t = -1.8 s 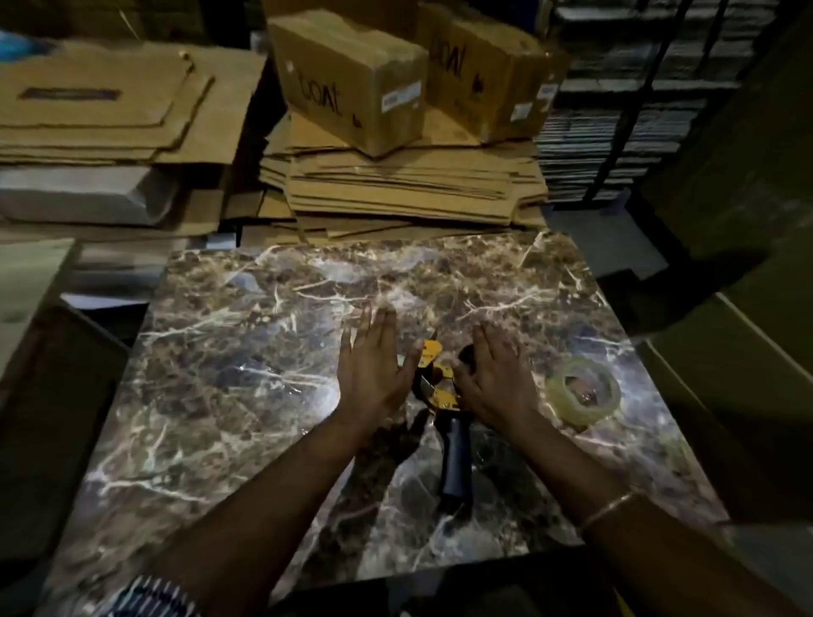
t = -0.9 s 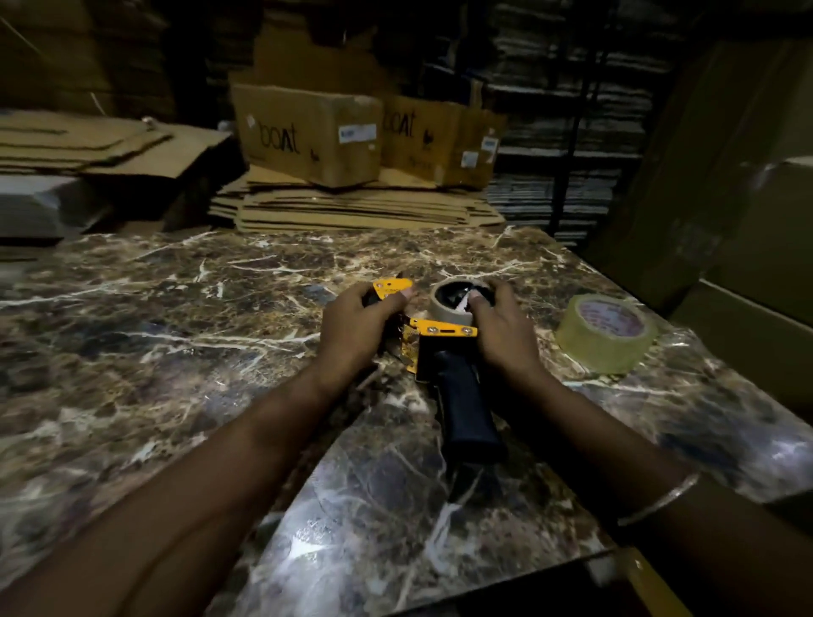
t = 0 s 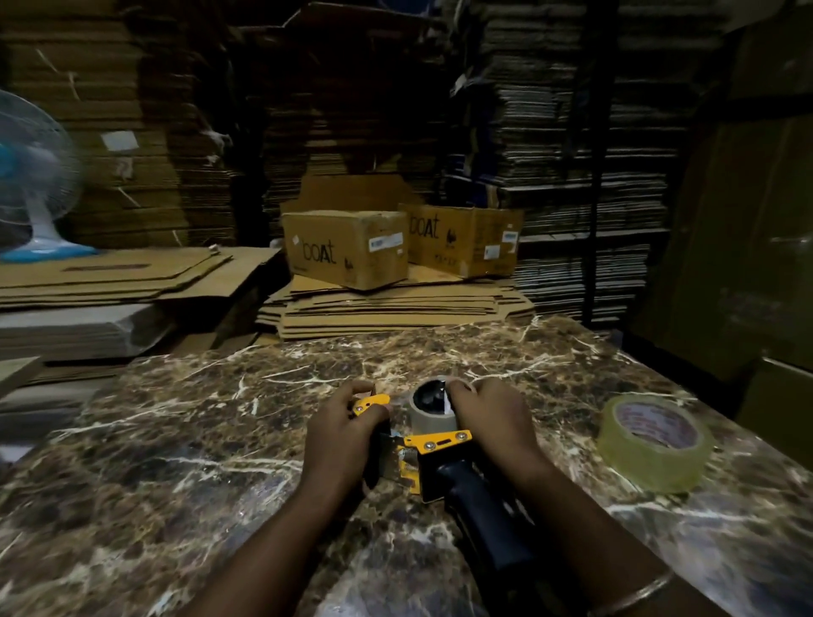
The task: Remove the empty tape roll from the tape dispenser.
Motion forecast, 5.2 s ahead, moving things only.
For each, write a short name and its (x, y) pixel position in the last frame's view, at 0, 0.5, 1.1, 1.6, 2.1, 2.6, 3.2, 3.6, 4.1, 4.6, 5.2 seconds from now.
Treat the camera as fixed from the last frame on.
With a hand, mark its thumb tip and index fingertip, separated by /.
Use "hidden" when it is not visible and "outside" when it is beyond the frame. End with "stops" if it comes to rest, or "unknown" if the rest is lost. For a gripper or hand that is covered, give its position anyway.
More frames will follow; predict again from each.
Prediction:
yellow and black tape dispenser: (434, 463) (438, 467) (443, 455) (435, 437) (445, 432) (447, 435) (450, 437) (455, 445) (458, 443) (448, 445) (449, 442)
empty tape roll core: (433, 405) (452, 402) (444, 375) (431, 363) (447, 354) (448, 357) (456, 359) (465, 373) (453, 357) (381, 357) (383, 377)
left hand: (387, 404)/(383, 390) (426, 363)/(423, 370) (422, 364)/(425, 380) (416, 342)/(408, 360) (430, 354)/(429, 348) (434, 356)/(422, 354) (438, 357)/(418, 350) (437, 373)/(424, 366) (425, 336)/(418, 359) (354, 352)/(364, 362) (353, 354)/(333, 365)
right hand: (454, 379)/(469, 412) (455, 370)/(464, 403) (454, 343)/(457, 354) (442, 368)/(451, 346) (446, 353)/(465, 336) (446, 354)/(467, 360) (454, 356)/(483, 362) (467, 378)/(476, 368) (451, 377)/(463, 327) (442, 392)/(460, 354) (452, 394)/(466, 388)

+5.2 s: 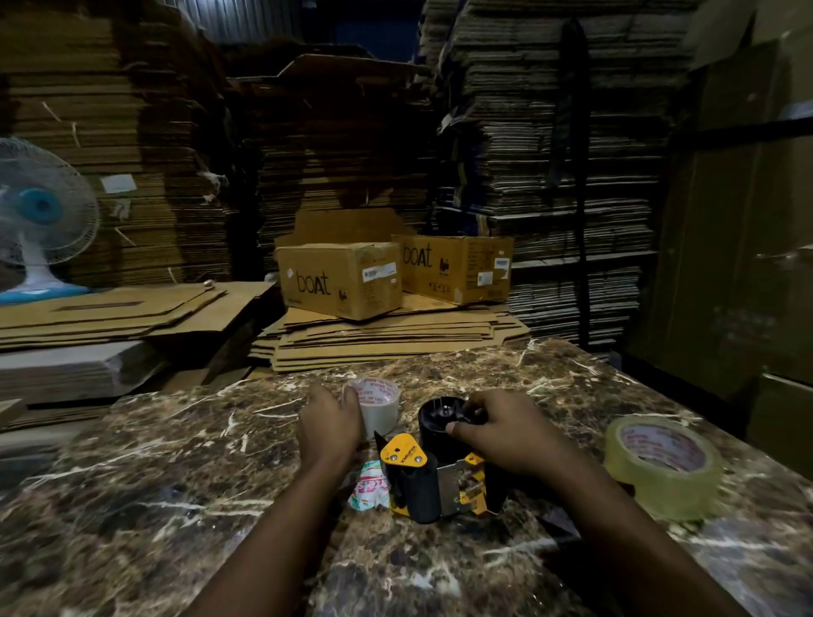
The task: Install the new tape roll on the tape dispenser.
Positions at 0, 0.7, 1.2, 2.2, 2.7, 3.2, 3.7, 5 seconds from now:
yellow and black tape dispenser: (447, 475) (440, 491) (428, 510) (452, 522) (425, 516) (425, 516) (447, 512) (444, 515)
full clear yellowish tape roll: (663, 464) (663, 464) (663, 464) (592, 420) (428, 353) (419, 371) (455, 371) (461, 397)
left hand: (346, 385)/(326, 397) (386, 400)/(365, 411) (396, 411)/(396, 415) (425, 395)/(424, 447) (368, 353)/(399, 380) (412, 390)/(409, 377) (398, 392)/(392, 409) (368, 414)/(391, 412)
right hand: (449, 423)/(463, 416) (449, 447)/(451, 430) (413, 433)/(427, 429) (587, 436)/(594, 404) (437, 397)/(445, 380) (436, 428)/(429, 399) (449, 395)/(472, 367) (496, 377)/(483, 391)

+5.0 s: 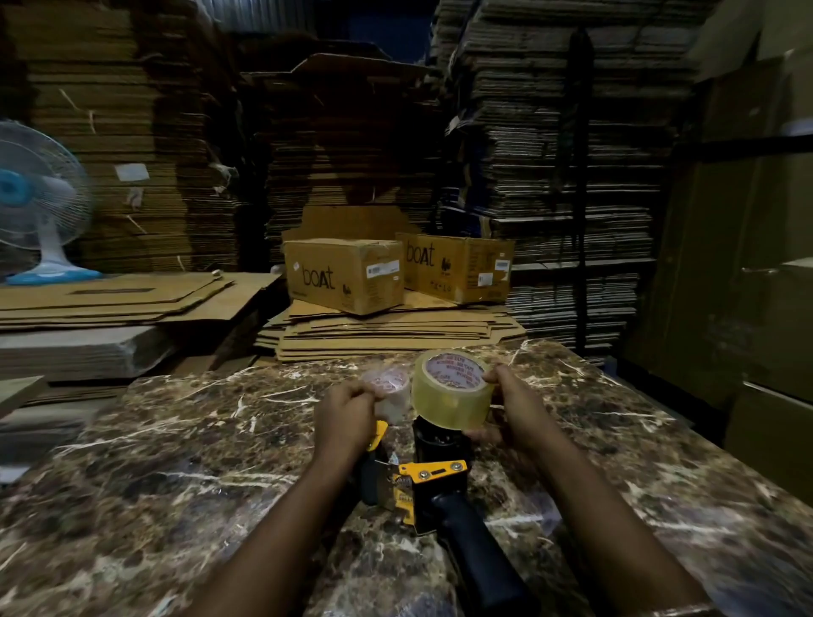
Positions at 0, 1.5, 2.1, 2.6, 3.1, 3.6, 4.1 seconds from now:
yellow and black tape dispenser: (432, 490) (436, 490) (437, 491) (445, 490) (435, 491) (433, 489) (427, 471)
full clear yellowish tape roll: (452, 388) (439, 412) (440, 415) (449, 417) (440, 411) (432, 403) (421, 411)
left hand: (368, 401)/(389, 400) (432, 444)/(425, 391) (439, 446)/(433, 398) (456, 437)/(459, 393) (446, 441)/(442, 395) (412, 375)/(410, 363) (409, 409)/(420, 360)
right hand: (485, 371)/(472, 384) (469, 372)/(460, 375) (463, 383)/(444, 403) (478, 395)/(451, 408) (437, 394)/(457, 408) (438, 396)/(442, 395) (422, 404)/(422, 359)

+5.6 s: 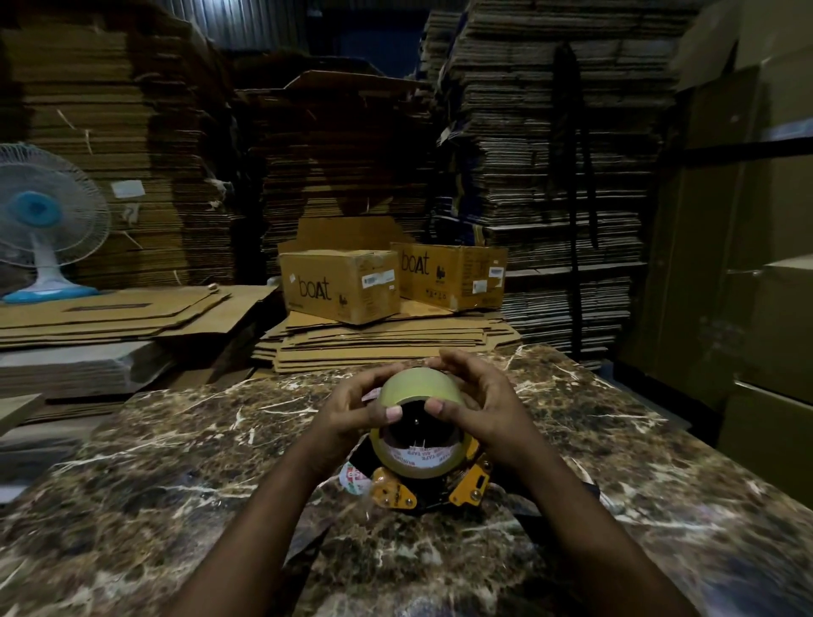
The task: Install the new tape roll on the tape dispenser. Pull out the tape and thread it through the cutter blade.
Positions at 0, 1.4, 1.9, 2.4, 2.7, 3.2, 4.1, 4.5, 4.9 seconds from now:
yellow and black tape dispenser: (432, 481) (435, 484) (435, 479) (455, 472) (456, 471) (448, 485) (436, 493) (433, 495) (442, 478)
full clear yellowish tape roll: (420, 421) (420, 413) (419, 409) (442, 411) (446, 415) (450, 431) (466, 423) (474, 418) (468, 431)
left hand: (398, 412)/(411, 370) (397, 424)/(400, 386) (395, 404)/(397, 382) (393, 404)/(392, 403) (386, 415)/(388, 411) (387, 414)/(381, 418) (388, 412)/(389, 435) (392, 398)/(397, 433) (403, 409)/(401, 402)
right hand: (430, 405)/(435, 358) (441, 436)/(443, 382) (440, 404)/(440, 385) (464, 401)/(463, 418) (466, 405)/(465, 425) (464, 425)/(474, 451) (405, 472)/(406, 464) (407, 475)/(396, 480) (420, 420)/(423, 400)

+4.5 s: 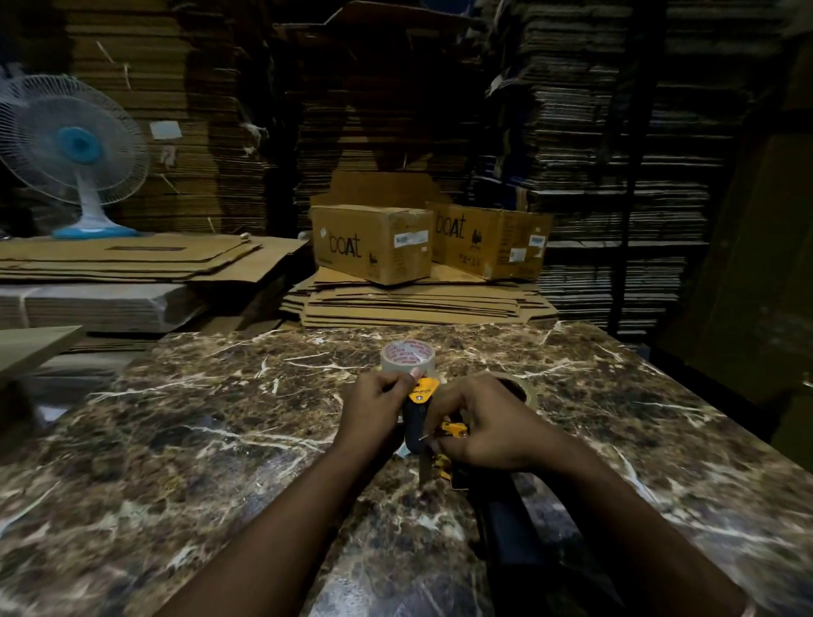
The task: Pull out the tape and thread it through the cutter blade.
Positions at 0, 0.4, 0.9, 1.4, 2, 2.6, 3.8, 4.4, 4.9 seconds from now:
yellow and black tape dispenser: (460, 468) (469, 451) (478, 452) (500, 461) (521, 460) (510, 456) (498, 458) (485, 454) (480, 447)
full clear yellowish tape roll: (513, 393) (501, 405) (508, 409) (507, 402) (530, 402) (550, 429) (513, 409) (499, 407) (493, 406)
left hand: (423, 362)/(424, 399) (434, 375)/(430, 368) (442, 395)/(441, 367) (476, 424)/(463, 369) (492, 425)/(489, 373) (482, 420)/(496, 374) (429, 420)/(431, 421) (379, 412)/(383, 421) (369, 400)/(399, 410)
right hand: (434, 445)/(422, 449) (451, 388)/(455, 367) (474, 421)/(464, 371) (474, 420)/(468, 392) (493, 410)/(493, 407) (505, 417)/(501, 414) (483, 454)/(472, 389) (467, 450)/(463, 399) (462, 445)/(464, 400)

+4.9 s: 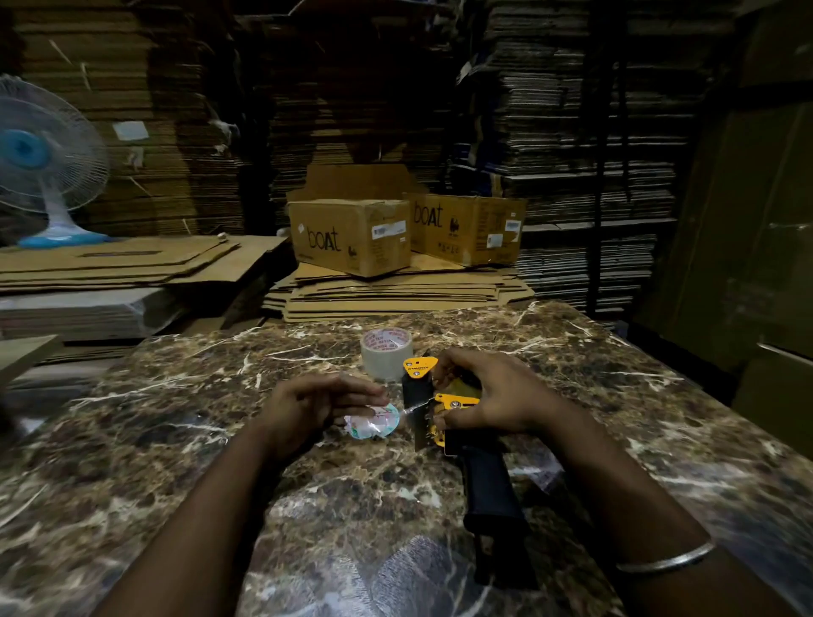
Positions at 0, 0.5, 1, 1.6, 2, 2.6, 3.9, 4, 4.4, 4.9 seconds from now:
yellow and black tape dispenser: (455, 422) (454, 425) (447, 427) (432, 417) (410, 409) (402, 422) (410, 426) stops
full clear yellowish tape roll: (465, 383) (461, 385) (452, 386) (437, 384) (469, 366) (430, 378) (448, 374) stops
left hand: (346, 385)/(377, 393) (415, 460)/(413, 412) (358, 419)/(376, 414) (353, 415)/(369, 416) (351, 405)/(360, 409) (336, 389)/(341, 388) (356, 386)/(332, 383) (352, 382)/(339, 380) (343, 370)/(344, 385) (367, 390)/(383, 390)
right hand: (437, 420)/(437, 379) (435, 421)/(437, 380) (444, 428)/(428, 378) (417, 442)/(397, 355) (395, 445)/(386, 354) (403, 460)/(371, 372) (353, 387)/(362, 375) (357, 383)/(367, 368) (365, 378)/(371, 353) (368, 376)/(372, 373)

